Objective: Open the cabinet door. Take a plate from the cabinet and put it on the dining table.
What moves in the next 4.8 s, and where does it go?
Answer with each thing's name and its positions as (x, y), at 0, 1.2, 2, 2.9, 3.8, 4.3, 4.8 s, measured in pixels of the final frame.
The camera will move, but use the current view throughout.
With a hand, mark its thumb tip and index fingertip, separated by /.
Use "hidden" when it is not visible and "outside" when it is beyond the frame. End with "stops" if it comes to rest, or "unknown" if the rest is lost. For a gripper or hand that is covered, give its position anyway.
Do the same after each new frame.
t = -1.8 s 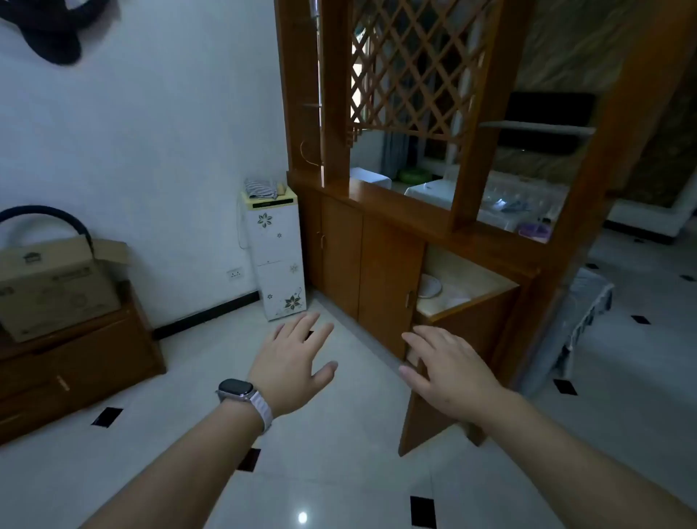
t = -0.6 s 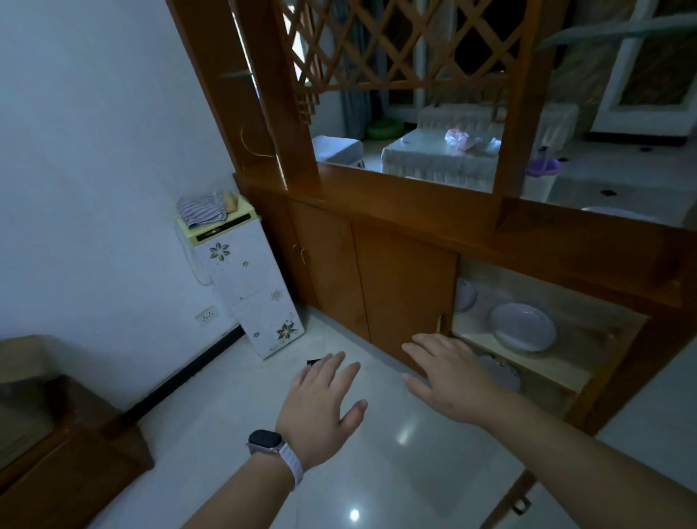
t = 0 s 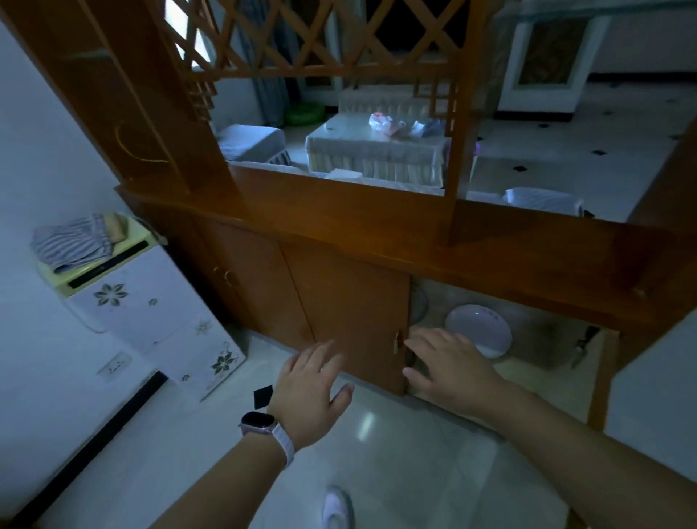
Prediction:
wooden cabinet door: (351, 316) (339, 305) (331, 311) (286, 320) (253, 317) (260, 308) (280, 302)
left hand: (350, 387)/(342, 362) (376, 304)/(386, 279) (352, 328)/(357, 308) (241, 356)/(246, 325) (196, 347)/(193, 310) (252, 340)/(262, 309) (308, 329)/(315, 313)
right hand: (405, 367)/(406, 340) (395, 284)/(397, 278) (372, 330)/(371, 332) (251, 348)/(255, 323) (225, 331)/(221, 305) (280, 324)/(284, 307) (357, 316)/(361, 297)

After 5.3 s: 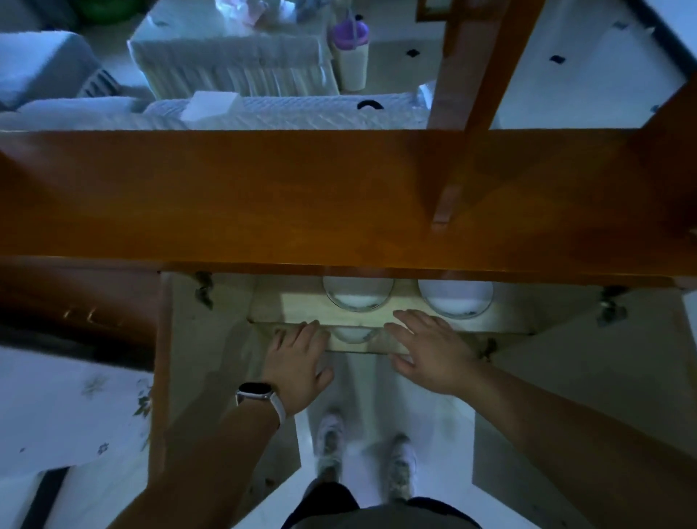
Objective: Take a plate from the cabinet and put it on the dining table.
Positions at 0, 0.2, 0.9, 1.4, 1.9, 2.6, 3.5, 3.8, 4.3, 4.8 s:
white plate with 'Life' and cat print: (358, 290) (358, 290) (358, 290) (359, 282) (359, 280) (367, 297) (483, 397) (599, 443) outside outside
left hand: (327, 372)/(321, 343) (329, 352)/(327, 329) (334, 318)/(329, 298) (333, 290)/(327, 284) (334, 282)/(330, 274) (335, 294)/(339, 291) (419, 367)/(433, 364) (521, 378)/(540, 382) outside outside
right hand: (391, 354)/(387, 322) (389, 349)/(394, 332) (380, 315)/(390, 298) (385, 289)/(393, 278) (382, 281)/(387, 279) (400, 305)/(393, 296) (554, 447)/(548, 401) outside outside unknown

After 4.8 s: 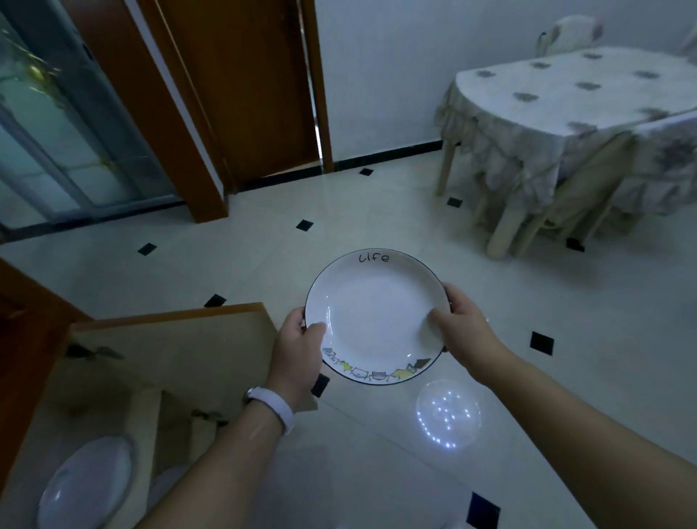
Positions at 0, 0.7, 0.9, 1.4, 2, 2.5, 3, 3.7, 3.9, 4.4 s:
white plate with 'Life' and cat print: (377, 316) (635, 284) (676, 272) (655, 199) (625, 111) (599, 86) (594, 49) (568, 38) (563, 39) (578, 71)
left hand: (322, 327)/(329, 321) (550, 283)/(562, 277) (596, 266)/(601, 260) (590, 196)/(604, 189) (582, 109)/(584, 111) (563, 88)/(570, 84) (561, 52)/(570, 47) (545, 36)/(552, 34) (543, 35)/(548, 34) (561, 65)/(567, 63)
right hand: (437, 315)/(419, 288) (696, 300)/(688, 265) outside outside/(696, 198) (667, 125)/(658, 113) (631, 96)/(624, 85) (623, 54)/(619, 46) (590, 45)/(591, 39) (582, 46)/(584, 40) (596, 77)/(600, 75)

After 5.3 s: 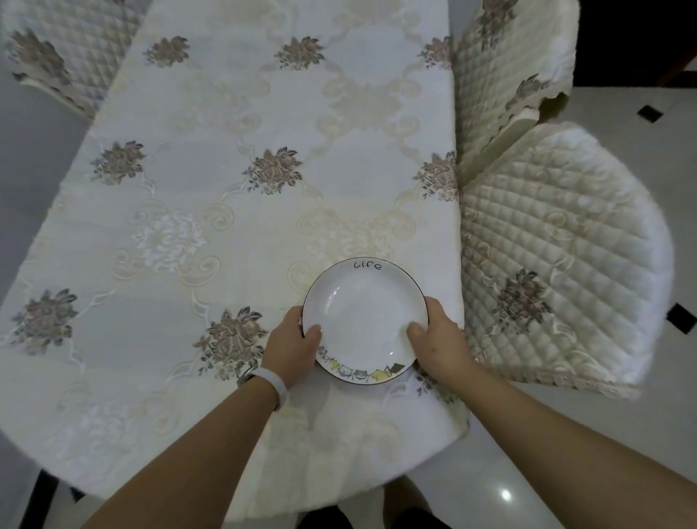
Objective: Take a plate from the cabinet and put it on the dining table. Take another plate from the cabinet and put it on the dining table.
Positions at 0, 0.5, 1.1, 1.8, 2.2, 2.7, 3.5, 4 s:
white plate with 'Life' and cat print: (365, 321) (372, 307) (372, 307) (372, 307) hidden hidden hidden hidden
left hand: (316, 326)/(316, 316) (298, 303)/(293, 274) (473, 436)/(491, 349) unknown
right hand: (415, 324)/(416, 306) (434, 321)/(449, 293) (608, 525)/(655, 458) unknown

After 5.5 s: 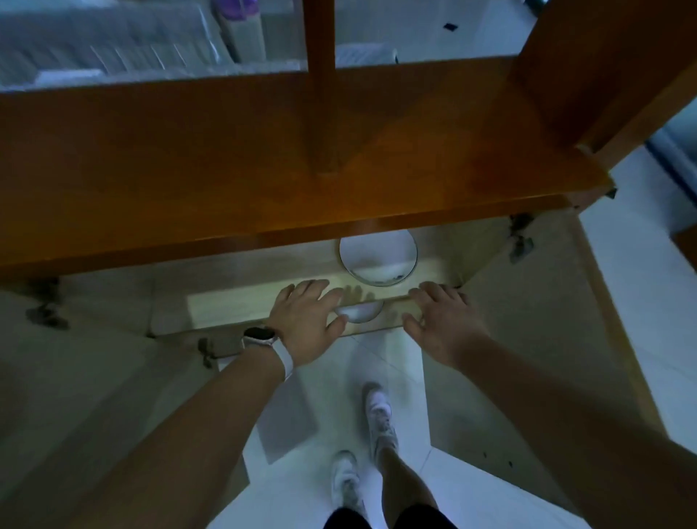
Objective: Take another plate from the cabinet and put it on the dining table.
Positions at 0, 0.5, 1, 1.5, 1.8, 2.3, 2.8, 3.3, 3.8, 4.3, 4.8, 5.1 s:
white plate with 'Life' and cat print: (378, 255) (378, 255) (377, 252) (376, 257) (377, 277) (390, 328) (497, 370) outside hidden hidden hidden hidden
left hand: (343, 316)/(338, 295) (344, 284)/(333, 276) (354, 256)/(347, 250) (348, 266)/(344, 254) (344, 285)/(347, 273) (341, 340)/(342, 313) (392, 366)/(410, 326) outside unknown
right hand: (406, 316)/(413, 295) (404, 276)/(412, 273) (407, 252)/(410, 255) (408, 264)/(407, 259) (413, 286)/(411, 279) (444, 337)/(432, 323) (604, 389)/(601, 374) outside unknown

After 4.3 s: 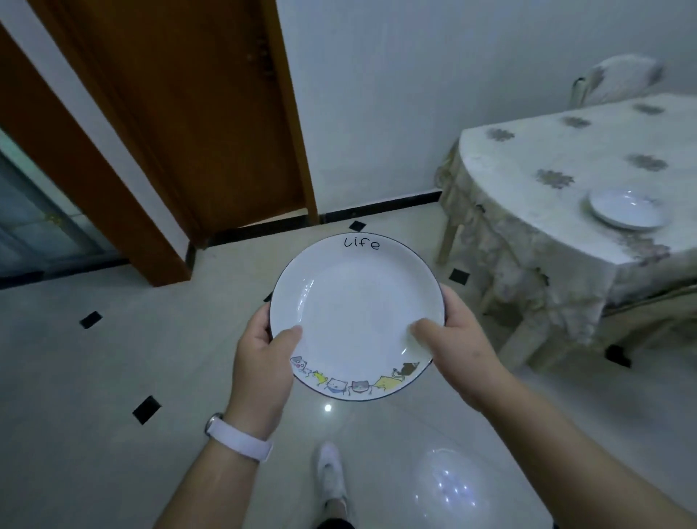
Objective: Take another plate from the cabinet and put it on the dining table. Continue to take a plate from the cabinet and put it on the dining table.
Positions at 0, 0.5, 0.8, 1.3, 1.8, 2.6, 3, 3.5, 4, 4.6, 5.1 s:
white plate with 'Life' and cat print: (357, 316) (366, 196) (379, 171) (442, 142) (524, 101) (562, 91) (571, 110) (578, 138) (580, 146) (579, 115) (579, 115)
left hand: (298, 331)/(303, 302) (331, 208)/(338, 189) (350, 183)/(358, 164) (410, 153)/(419, 137) (488, 111)/(500, 97) (537, 107)/(553, 93) (550, 125)/(563, 117) (554, 150)/(568, 142) (556, 155)/(569, 149) (561, 128)/(569, 134) (573, 121)/(586, 129)
right hand: (417, 327)/(404, 288) (411, 218)/(407, 193) (418, 198)/(418, 175) (471, 168)/(474, 146) (548, 126)/(555, 107) (574, 122)/(585, 110) (578, 140)/(594, 138) (578, 170)/(592, 166) (580, 177)/(593, 181) (593, 152)/(599, 164) (579, 129)/(590, 147)

